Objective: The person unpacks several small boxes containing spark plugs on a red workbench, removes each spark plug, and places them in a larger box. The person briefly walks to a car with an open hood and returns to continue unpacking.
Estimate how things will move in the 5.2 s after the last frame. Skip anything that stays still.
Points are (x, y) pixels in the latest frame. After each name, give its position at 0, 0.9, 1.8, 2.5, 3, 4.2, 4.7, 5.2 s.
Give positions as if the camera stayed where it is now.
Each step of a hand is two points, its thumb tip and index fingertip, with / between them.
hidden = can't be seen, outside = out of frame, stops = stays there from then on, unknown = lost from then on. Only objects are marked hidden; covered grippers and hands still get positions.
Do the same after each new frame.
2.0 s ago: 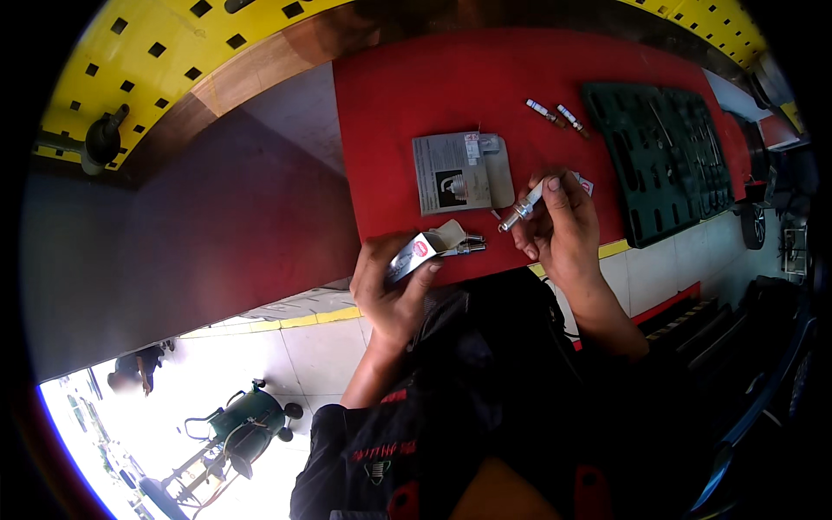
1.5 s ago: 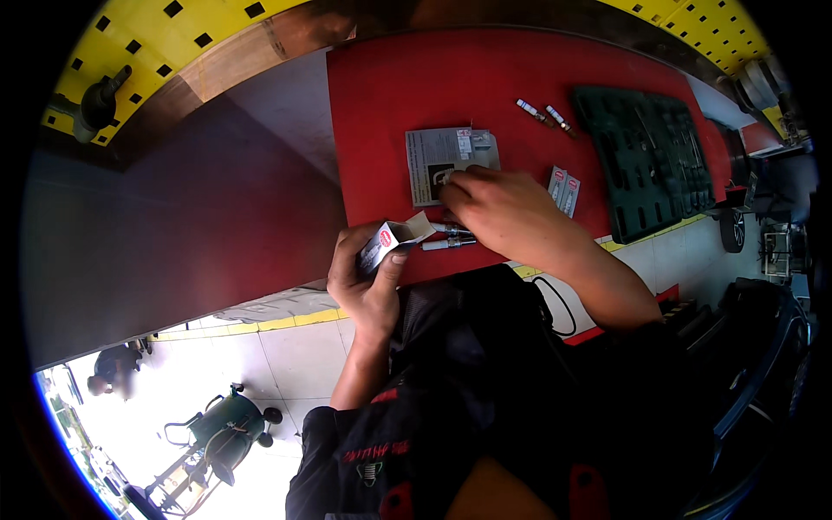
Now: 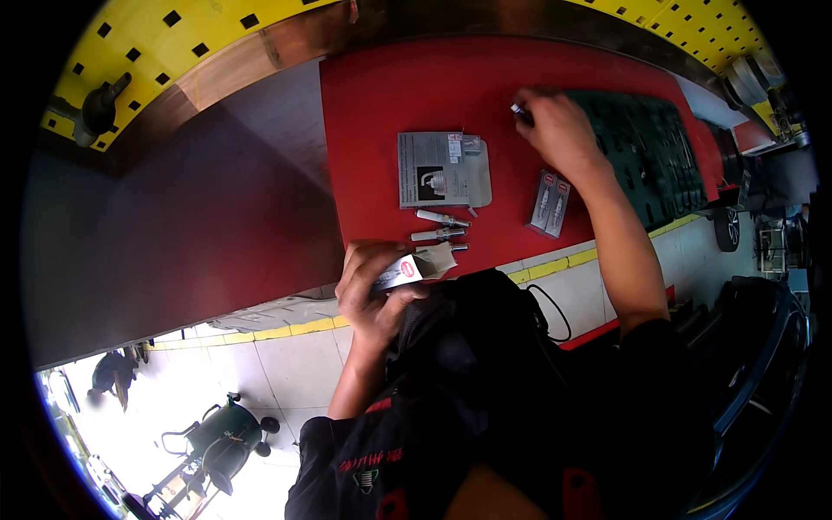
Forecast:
small spark plug box: (406, 269) (385, 286) (396, 302) (397, 267) (411, 262) (407, 288) (407, 294) (401, 290)
used spark plug with brown thread: (521, 112) (438, 273) (429, 309) (395, 266) hidden hidden hidden hidden
left hand: (432, 289)/(395, 247) (406, 314)/(384, 264) (409, 312)/(390, 277) (380, 298)/(375, 252) (405, 276)/(389, 246) (419, 295)/(390, 276) (420, 292)/(394, 273) (407, 284)/(388, 266)
right hand: (522, 119)/(519, 102) (447, 291)/(448, 248) (437, 330)/(433, 305) (434, 292)/(428, 240) (423, 263)/(422, 234) (417, 295)/(408, 267) (418, 287)/(406, 264) (420, 297)/(413, 269)

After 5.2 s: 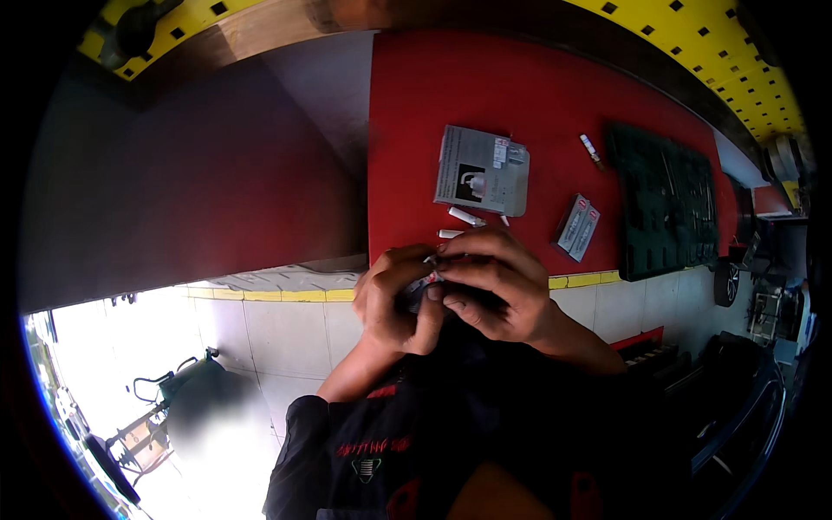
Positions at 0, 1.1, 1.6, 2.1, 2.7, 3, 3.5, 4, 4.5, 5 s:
small spark plug box: (424, 285) (594, 160) (569, 177) (571, 172) (563, 146) (568, 164) (569, 209) stops
larger gray spark plug carton: (481, 170) (481, 170) (481, 170) (481, 170) (481, 170) (481, 170) (481, 170) (481, 170) (478, 174) (527, 163)
small spark plug box: (516, 155) (516, 155) (516, 155) (516, 155) (516, 155) (516, 155) (516, 155) (516, 155) (531, 140) (547, 125)
left hand: (431, 279)/(417, 258) (425, 230)/(431, 215) (424, 230)/(426, 209) (423, 233)/(428, 213) (423, 235)/(429, 216) (423, 234)/(429, 216) (517, 267)/(529, 232) (542, 239)/(558, 219) (493, 159)/(505, 144) (534, 137)/(543, 109)
right hand: (444, 296)/(444, 267) (591, 138)/(583, 127) (569, 165)/(551, 158) (564, 184)/(570, 147) (551, 153)/(574, 138) (553, 154)/(563, 143) (580, 191)/(587, 174) (580, 221)/(586, 200) (585, 160)/(592, 149) (567, 161)/(577, 128)

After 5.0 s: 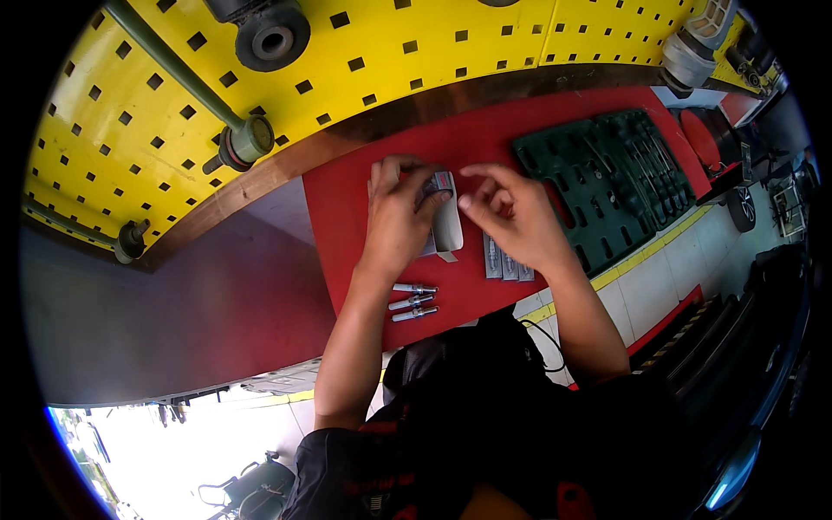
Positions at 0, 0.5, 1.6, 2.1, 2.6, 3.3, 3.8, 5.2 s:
larger gray spark plug carton: (437, 224) (423, 243) (417, 227) stops
small spark plug box: (439, 185) (420, 180) (417, 306) (412, 311) (409, 314) (426, 286) (397, 295) (411, 303)
left hand: (440, 196)/(437, 169) (417, 196)/(399, 163) (389, 317)/(388, 300) (384, 321)/(384, 303) (387, 319)/(389, 302) (377, 298)/(383, 279) (360, 286)/(391, 277) (384, 326)/(370, 313)
right hand: (468, 206)/(467, 172) (449, 209)/(447, 177) (439, 313)/(413, 287) (437, 311)/(407, 291) (432, 313)/(404, 293) (432, 306)/(415, 273) (417, 302)/(391, 283) (427, 319)/(399, 290)

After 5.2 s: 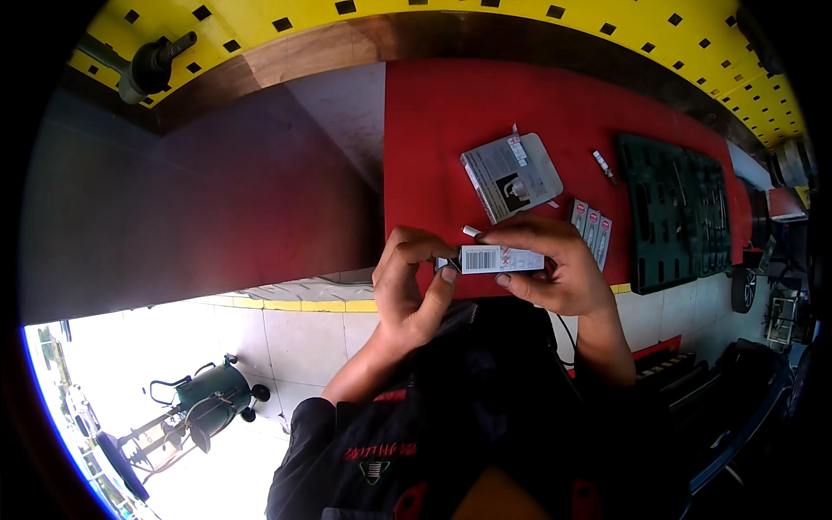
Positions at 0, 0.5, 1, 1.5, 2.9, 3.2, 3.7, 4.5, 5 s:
small spark plug box: (501, 259) (496, 265) (494, 271) (480, 259) (465, 265) (462, 270) (464, 269) (468, 266) (462, 267)
left hand: (447, 273)/(441, 254) (454, 284)/(431, 266) (456, 293)/(440, 277) (446, 268)/(439, 237) (425, 271)/(442, 246) (427, 277)/(442, 252) (427, 277)/(442, 254) (439, 275)/(442, 256) (436, 260)/(439, 243)
right hand: (499, 280)/(483, 239) (492, 286)/(477, 245) (490, 291)/(474, 251) (478, 282)/(467, 235) (473, 275)/(467, 239) (477, 276)/(463, 246) (480, 275)/(466, 247) (488, 269)/(475, 245) (481, 274)/(465, 247)

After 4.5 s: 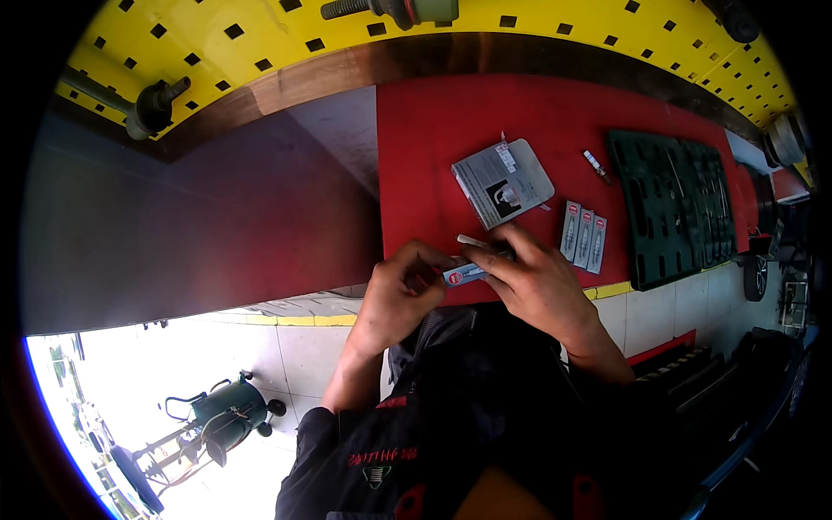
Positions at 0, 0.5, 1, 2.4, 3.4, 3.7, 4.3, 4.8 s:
small spark plug box: (465, 273) (459, 275) (473, 284) (523, 258) (577, 235) (580, 231) (549, 250) (475, 273)
new silver spark plug: hidden hidden hidden (465, 275) (472, 259) (471, 255) stops
left hand: (438, 284)/(440, 265) (434, 269)/(436, 253) (442, 283)/(445, 266) (448, 256)/(471, 252) (461, 299)/(481, 272) (461, 292)/(480, 273) (476, 295)/(482, 273) (455, 287)/(451, 248)
right hand: (485, 275)/(470, 253) (478, 281)/(460, 255) (485, 298)/(461, 267) (535, 276)/(515, 237) (581, 253)/(575, 216) (589, 249)/(578, 212) (551, 274)/(554, 236) (488, 312)/(493, 257)

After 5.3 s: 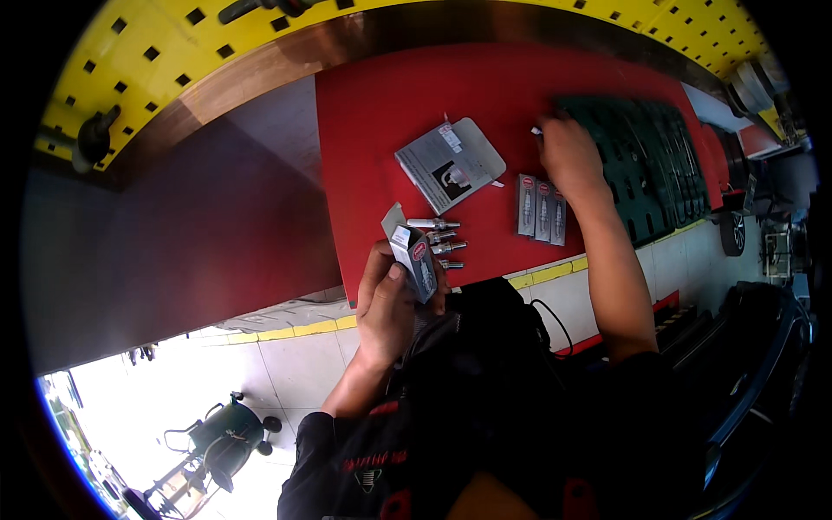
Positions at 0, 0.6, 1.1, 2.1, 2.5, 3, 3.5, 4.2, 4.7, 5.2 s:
used spark plug with brown thread: (538, 131) (475, 202) hidden hidden hidden hidden hidden hidden hidden hidden
small spark plug box: (415, 261) (435, 267) (418, 274) (411, 272) (419, 266) (427, 276) (430, 293) (430, 308) stops
left hand: (389, 264)/(413, 247) (407, 275)/(435, 256) (398, 271)/(425, 249) (384, 260)/(412, 244) (397, 257)/(424, 243) (410, 264)/(429, 251) (416, 281)/(435, 265) (407, 306)/(421, 287) stops
right hand: (542, 136)/(541, 124) (499, 195)/(486, 159) (433, 249)/(423, 233) (431, 265)/(406, 250) (436, 262)/(422, 240) (442, 275)/(423, 259) (455, 305)/(437, 278) (449, 343)/(418, 311) (442, 336)/(419, 308) (442, 341)/(418, 311)

